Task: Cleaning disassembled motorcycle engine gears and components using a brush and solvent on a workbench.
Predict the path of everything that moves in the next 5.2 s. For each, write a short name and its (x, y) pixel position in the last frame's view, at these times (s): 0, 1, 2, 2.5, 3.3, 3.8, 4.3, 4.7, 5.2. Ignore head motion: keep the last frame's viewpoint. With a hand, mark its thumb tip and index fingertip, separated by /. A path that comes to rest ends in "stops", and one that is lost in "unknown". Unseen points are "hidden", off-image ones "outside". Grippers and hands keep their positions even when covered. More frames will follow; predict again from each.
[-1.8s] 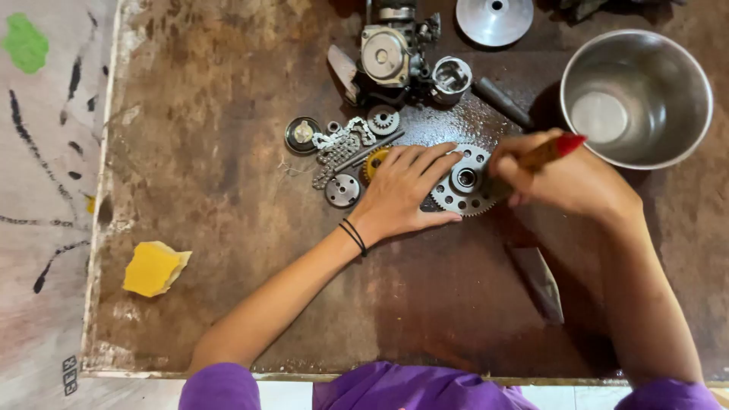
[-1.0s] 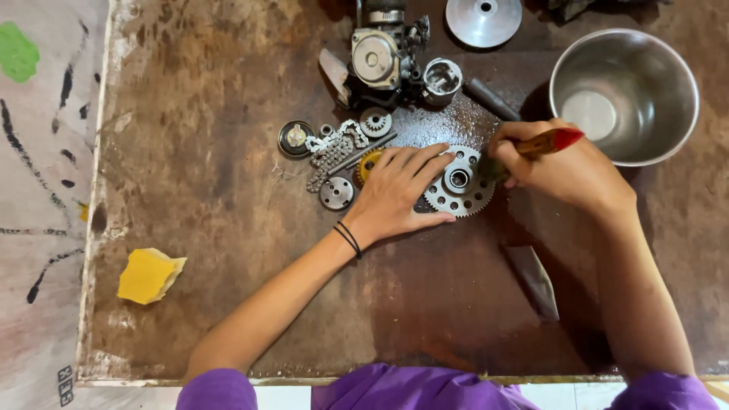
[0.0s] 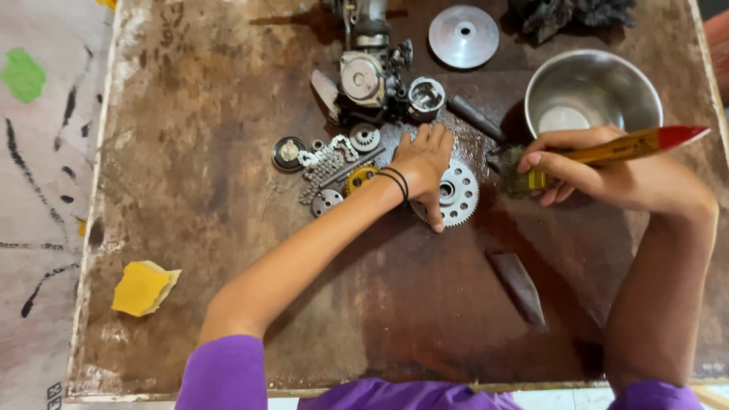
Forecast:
paintbrush with red-tipped yellow handle: (592, 156) (447, 138) (483, 169) (550, 147) (460, 154) (491, 149) (478, 152) (501, 158) (487, 180)
large silver gear with holes: (445, 191) (444, 190) (449, 191) (439, 156) (438, 174) (441, 171) (440, 173) stops
left hand: (435, 228)/(444, 142) (437, 225)/(396, 146) (431, 209)/(425, 168) (421, 178)/(425, 173) (442, 217)/(412, 133) (441, 211)/(415, 136) (441, 213)/(416, 137) (441, 215)/(419, 138) (438, 216)/(420, 141)
right hand: (534, 160)/(528, 165) (447, 147)/(458, 142) (474, 180)/(464, 150) (515, 128)/(499, 126) (442, 165)/(455, 159) (461, 159)/(471, 166) (449, 179)/(456, 177) (476, 167)/(475, 152) (458, 205)/(450, 192)

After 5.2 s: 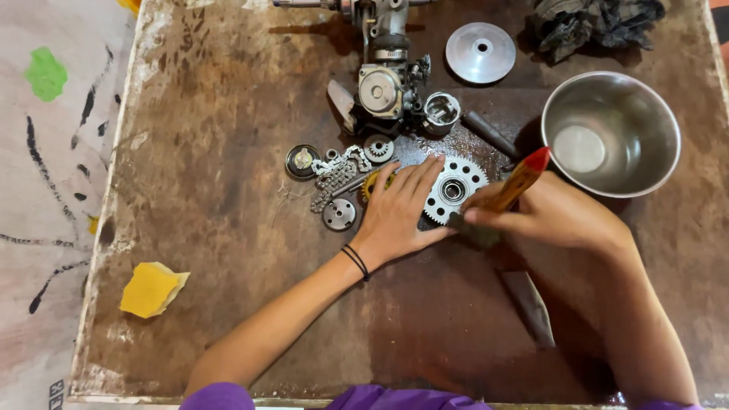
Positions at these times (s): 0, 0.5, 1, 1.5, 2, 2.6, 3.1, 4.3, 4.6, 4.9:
paintbrush with red-tipped yellow handle: (503, 198) (482, 192) (497, 178) (497, 168) (489, 195) (490, 187) (497, 188) (500, 180) stops
right hand: (474, 222)/(465, 208) (455, 204)/(466, 196) (469, 185)/(476, 175) (467, 177)/(473, 167) (457, 214)/(458, 199) (458, 200)/(464, 193) (466, 206)/(463, 196) (461, 200)/(463, 190) (464, 201)/(465, 190) (472, 193)/(474, 179)

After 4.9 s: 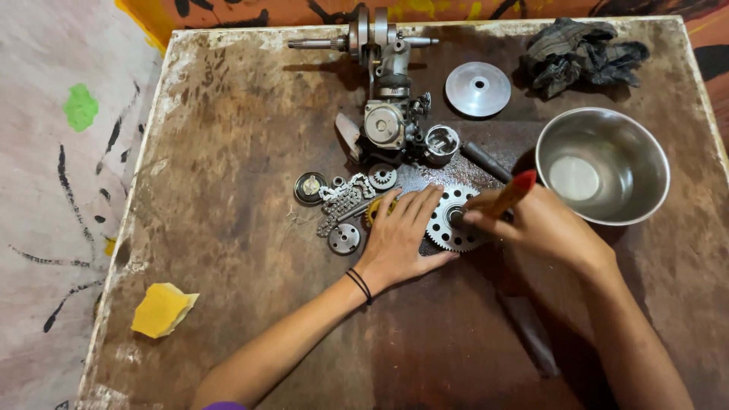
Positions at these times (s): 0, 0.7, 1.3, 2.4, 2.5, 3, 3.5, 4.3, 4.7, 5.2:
paintbrush with red-tipped yellow handle: (499, 205) (502, 198) (505, 194) (494, 202) (507, 185) (477, 209) (504, 192) (496, 212) (503, 192) (496, 208)
right hand: (469, 221)/(472, 207) (475, 205)/(478, 192) (479, 201)/(485, 192) (467, 220)/(479, 217) (484, 193)/(490, 189) (460, 218)/(471, 208) (478, 200)/(481, 190) (467, 239)/(463, 225) (478, 200)/(483, 187) (466, 231)/(464, 221)

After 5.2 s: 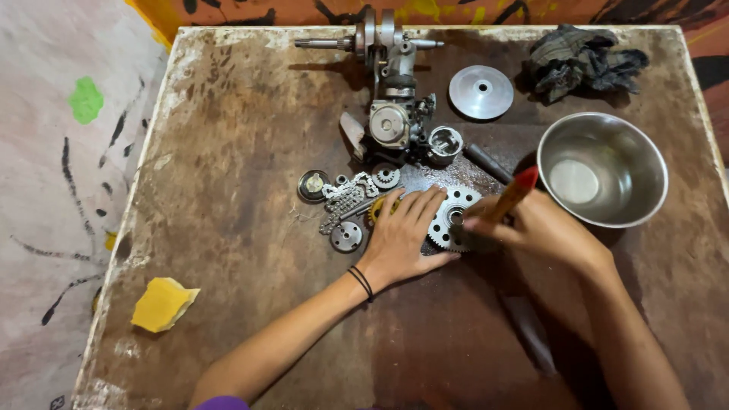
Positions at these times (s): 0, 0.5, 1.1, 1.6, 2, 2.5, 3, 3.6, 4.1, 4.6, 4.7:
paintbrush with red-tipped yellow handle: (499, 208) (501, 205) (512, 195) (493, 215) (510, 194) (488, 217) (506, 198) (492, 225) (507, 207) (502, 206) (491, 229)
right hand: (469, 230)/(467, 221) (471, 221)/(478, 213) (483, 204)/(483, 192) (466, 231)/(466, 219) (482, 202)/(485, 192) (461, 230)/(460, 215) (478, 209)/(481, 198) (464, 242)/(463, 229) (473, 217)/(473, 214) (477, 215)/(482, 207) (461, 250)/(459, 238)

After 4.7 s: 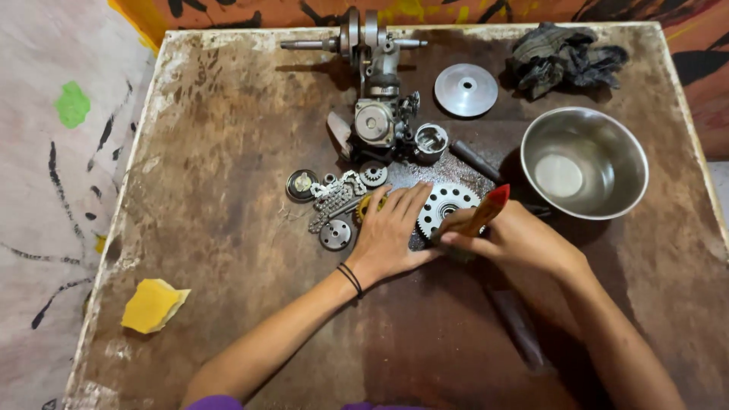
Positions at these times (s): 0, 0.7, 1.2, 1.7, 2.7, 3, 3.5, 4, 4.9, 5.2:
paintbrush with red-tipped yellow handle: (475, 222) (503, 200) (521, 203) (509, 206) (498, 209) (489, 216) (489, 198) (480, 217) (471, 217) (471, 213)
large silver gear with holes: (449, 215) (458, 213) (455, 213) (457, 213) (458, 216) (438, 220) (431, 216) stops
small yellow sprocket: (371, 210) (371, 210) (371, 210) (371, 210) (375, 210) (362, 212) (346, 217) stops
left hand: (442, 251)/(426, 183) (450, 254)/(424, 175) (458, 254)/(431, 177) (456, 251)/(432, 184) (468, 255)/(467, 172) (445, 256)/(444, 172) (437, 258)/(423, 174) stops
right hand: (445, 244)/(444, 232) (476, 206)/(476, 177) (500, 215)/(502, 202) (509, 223)/(496, 200) (490, 222)/(484, 209) (485, 230)/(471, 215) (483, 198)/(478, 192) (471, 229)/(462, 216) (463, 226)/(472, 220) (462, 220)/(466, 210)

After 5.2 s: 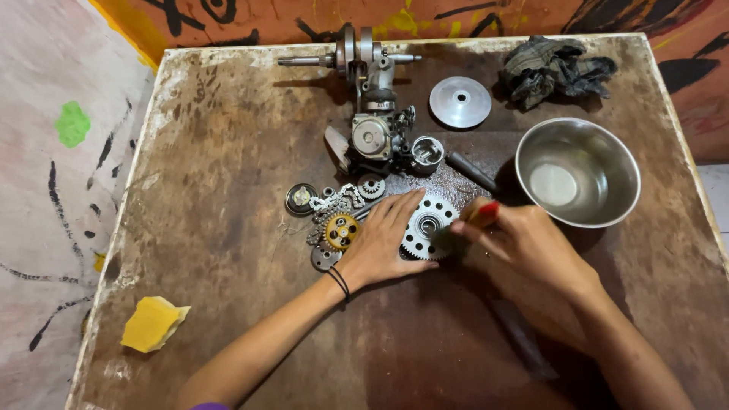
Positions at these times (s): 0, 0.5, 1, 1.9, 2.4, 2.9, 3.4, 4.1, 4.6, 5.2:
paintbrush with red-tipped yellow handle: (468, 224) (470, 236) (468, 229) (469, 232) (476, 218) (484, 200) (475, 217) (469, 221) (468, 224) (465, 218)
right hand: (460, 232)/(464, 222) (461, 245)/(469, 240) (462, 238)/(475, 235) (461, 238)/(466, 233) (466, 223)/(475, 219) (476, 200)/(486, 201) (467, 221)/(475, 213) (463, 233)/(472, 224) (460, 233)/(465, 227) (459, 227)/(465, 218)

